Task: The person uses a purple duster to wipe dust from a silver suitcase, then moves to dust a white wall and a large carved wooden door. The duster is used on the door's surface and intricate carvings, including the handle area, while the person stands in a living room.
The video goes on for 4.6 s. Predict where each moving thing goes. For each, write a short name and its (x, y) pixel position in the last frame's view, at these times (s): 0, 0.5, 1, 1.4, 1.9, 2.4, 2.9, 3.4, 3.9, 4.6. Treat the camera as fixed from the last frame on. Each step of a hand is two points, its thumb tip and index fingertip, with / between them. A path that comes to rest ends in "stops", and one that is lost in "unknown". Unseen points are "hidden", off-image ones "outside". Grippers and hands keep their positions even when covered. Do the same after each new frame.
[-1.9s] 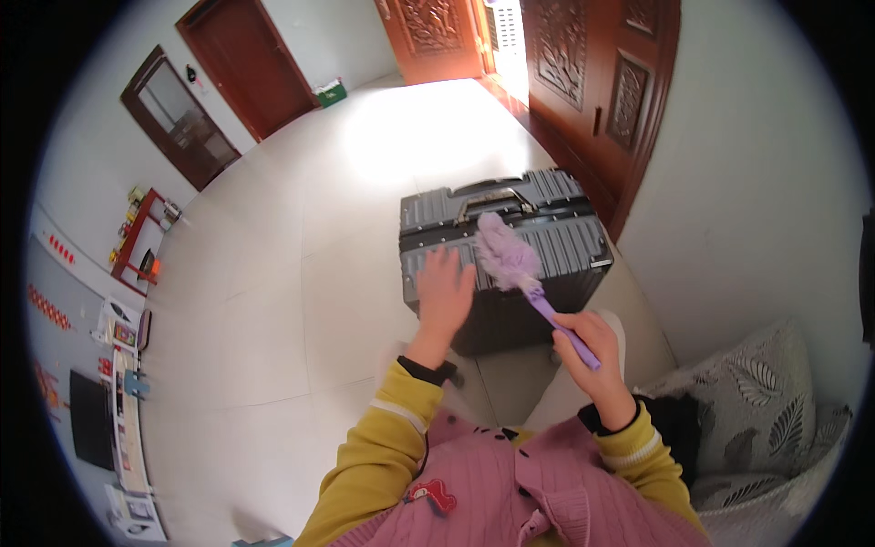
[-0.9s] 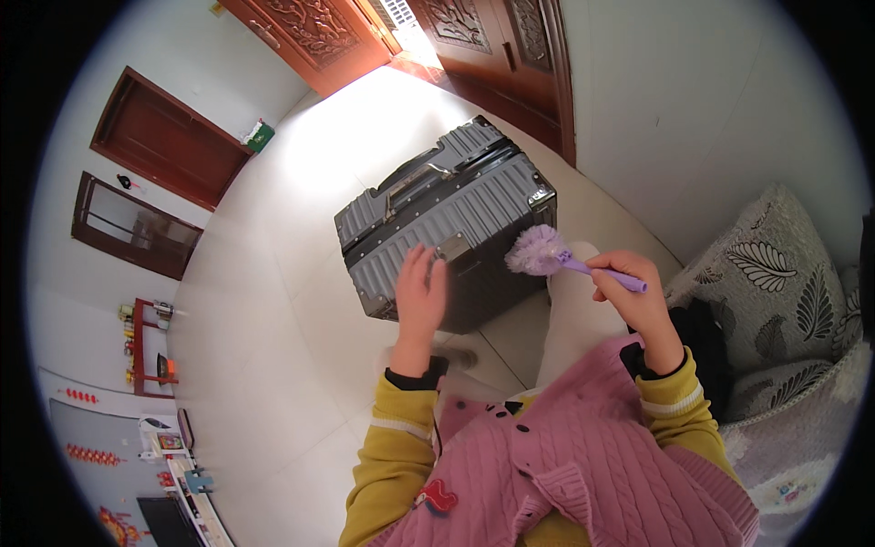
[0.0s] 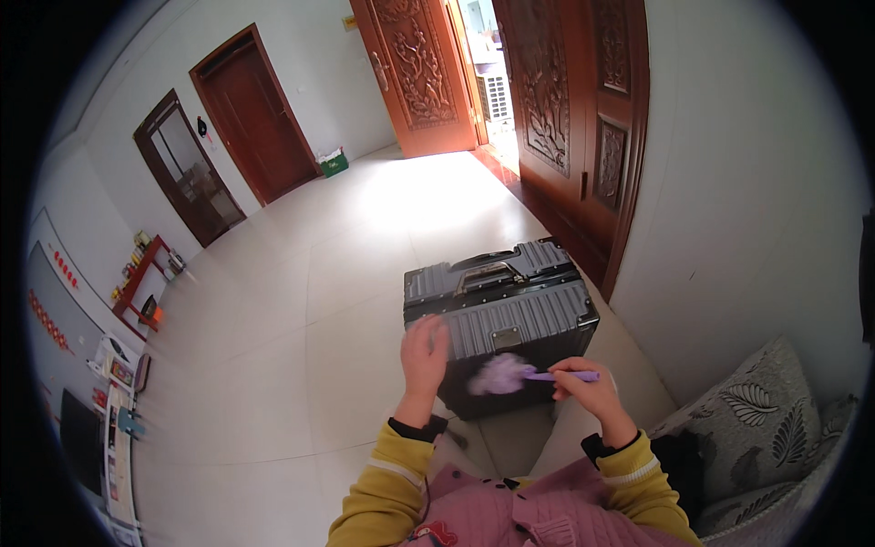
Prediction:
purple duster: (513, 375) (587, 296) (529, 258) (565, 306) (588, 296) (548, 282) (544, 275) (543, 315) (502, 385) (375, 414)
silver suitcase: (499, 317) (499, 319) (518, 314) (527, 309) (543, 313) (514, 298) (505, 277) (510, 307) (519, 316) (522, 326)
left hand: (445, 330)/(436, 317) (456, 343)/(430, 318) (423, 301)/(413, 288) (462, 289)/(458, 270) (472, 296)/(474, 281) (433, 300)/(437, 284) (403, 270)/(420, 259) (465, 232)/(480, 227) (522, 265)/(548, 249) (508, 302)/(561, 276)
right hand: (559, 373)/(553, 371) (666, 351)/(655, 344) (609, 314)/(596, 304) (633, 288)/(626, 302) (654, 315)/(644, 321) (630, 312)/(619, 314) (624, 362)/(594, 365) (556, 454)/(535, 440) (401, 490)/(397, 465) (273, 441)/(284, 428)

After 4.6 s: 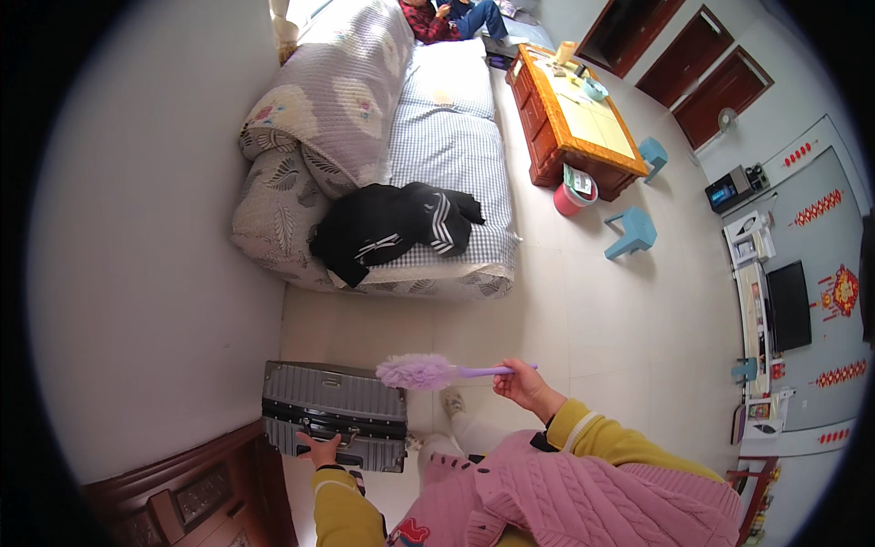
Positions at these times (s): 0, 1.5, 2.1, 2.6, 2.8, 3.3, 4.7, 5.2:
purple duster: (435, 372) (469, 311) (343, 368) (188, 370) (119, 364) hidden hidden hidden
silver suitcase: (336, 414) (405, 324) (372, 299) stops
left hand: (338, 435)/(293, 433) (391, 342)/(391, 341) (296, 357)/(297, 351) (156, 369)/(148, 353) (97, 378)/(88, 362) unknown
right hand: (505, 361)/(496, 369) (516, 319)/(504, 319) (398, 350)/(385, 361) (268, 362)/(249, 368) (204, 332)/(180, 343) unknown

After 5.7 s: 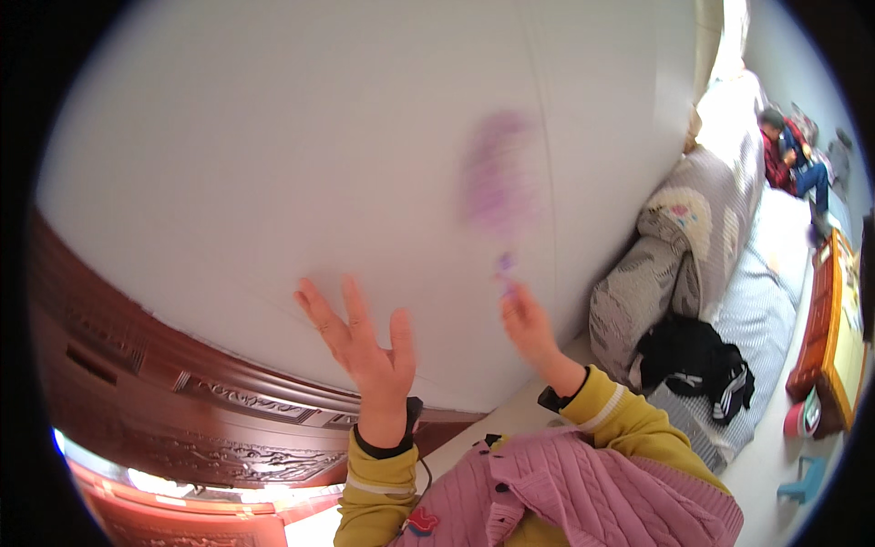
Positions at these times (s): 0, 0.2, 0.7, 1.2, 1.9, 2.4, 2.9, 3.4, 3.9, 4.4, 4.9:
purple duster: (500, 202) (409, 313) (538, 235) (555, 147) (542, 158) (571, 285) (541, 294) (491, 347) (476, 340) (509, 235) (392, 306)
right hand: (501, 300)/(495, 280) (483, 334)/(474, 315) (514, 303)/(507, 296) (543, 230)/(543, 220) (564, 231)/(566, 212) (545, 312)/(541, 318) (502, 331)/(499, 333) (457, 368)/(454, 370) (435, 382)/(434, 387) (473, 311)/(472, 313) (401, 395)/(409, 392)

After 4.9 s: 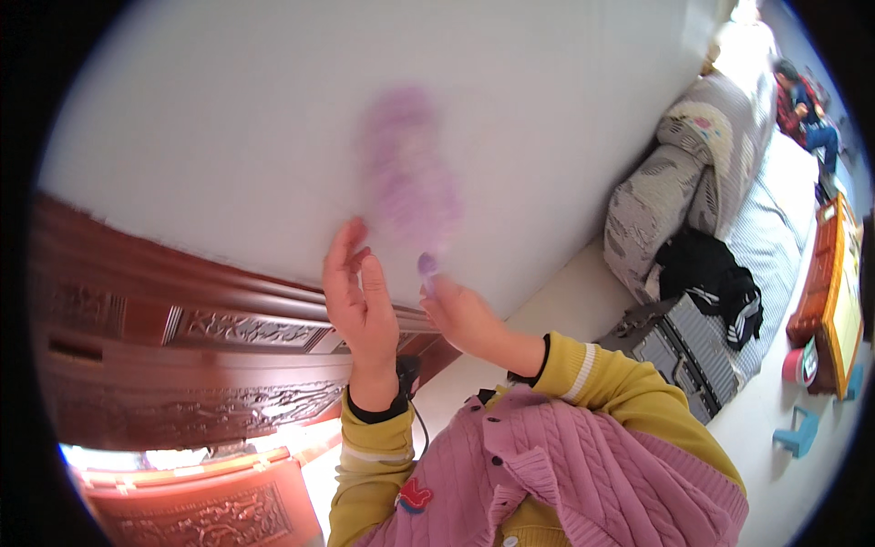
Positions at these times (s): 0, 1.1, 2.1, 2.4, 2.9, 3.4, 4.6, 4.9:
purple duster: (414, 191) (390, 219) (589, 200) (511, 283) (468, 297) (376, 235) (443, 341) (456, 296)
left hand: (369, 261)/(348, 228) (374, 277)/(376, 255) (425, 270)/(426, 256) (449, 292)/(443, 285) (430, 328)/(418, 318) (358, 320)/(353, 300) (319, 355)/(316, 342) (324, 352)/(324, 339)
right hand: (430, 298)/(438, 294) (442, 279)/(450, 273) (568, 212)/(569, 215) (504, 287)/(509, 291) (529, 289)/(507, 291) (516, 309)/(472, 269) (494, 360)/(500, 351) (529, 328)/(522, 308)

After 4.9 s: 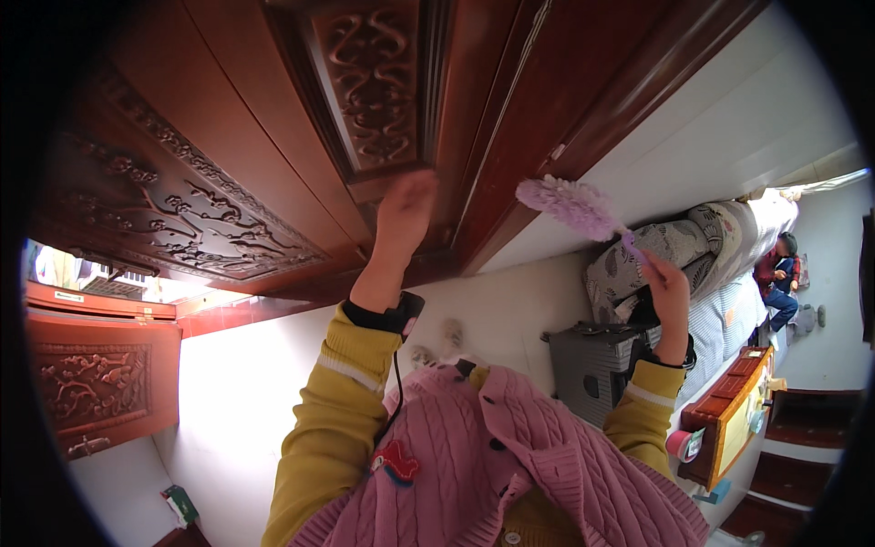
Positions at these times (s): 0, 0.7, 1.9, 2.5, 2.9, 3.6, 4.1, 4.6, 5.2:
purple duster: (585, 216) (493, 220) outside outside outside (336, 83) (474, 101) (386, 134) (392, 175)
left hand: (431, 186)/(431, 173) (443, 203)/(438, 193) outside outside (217, 66)/(193, 30) (274, 85)/(252, 39) (300, 116)/(287, 66) (310, 137)/(303, 100) (325, 162)/(324, 137)
right hand: (640, 270)/(640, 254) (509, 260)/(499, 266) (515, 117)/(522, 76) (385, 34)/outside (425, 98)/(456, 60) (398, 174)/(405, 134) (412, 195)/(428, 165) (414, 207)/(420, 185) (449, 215)/(445, 199)

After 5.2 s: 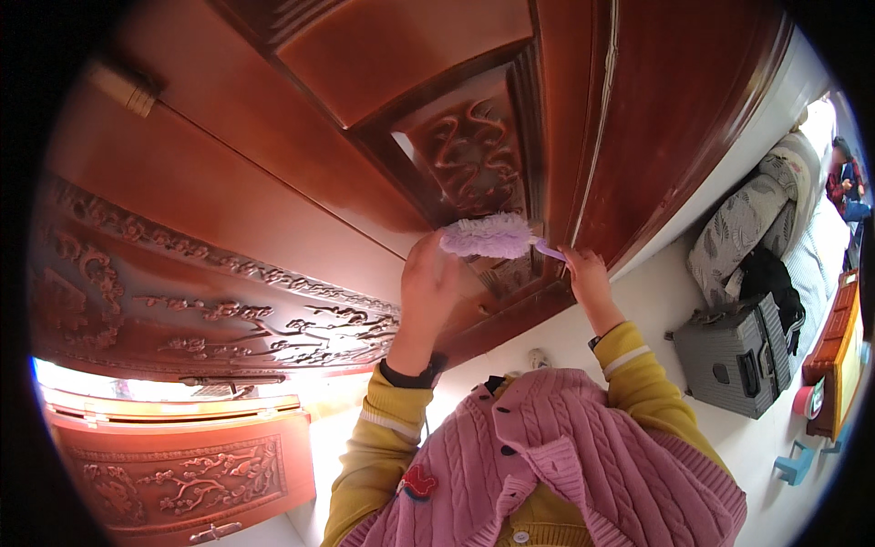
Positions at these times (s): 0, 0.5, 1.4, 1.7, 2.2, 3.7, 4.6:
purple duster: (503, 239) (554, 188) (530, 98) (418, 217) (375, 139) hidden (280, 230)
left hand: (452, 257)/(440, 232) (452, 243)/(437, 212) (417, 209)/(376, 171) (342, 229)/(281, 210) (285, 245)/(226, 231) (122, 317)/(96, 311) (258, 315)/(223, 294)
right hand: (568, 262)/(560, 248) (575, 255)/(576, 236) (541, 223)/(548, 184) (517, 243)/(503, 208) (498, 220)/(494, 174) unknown

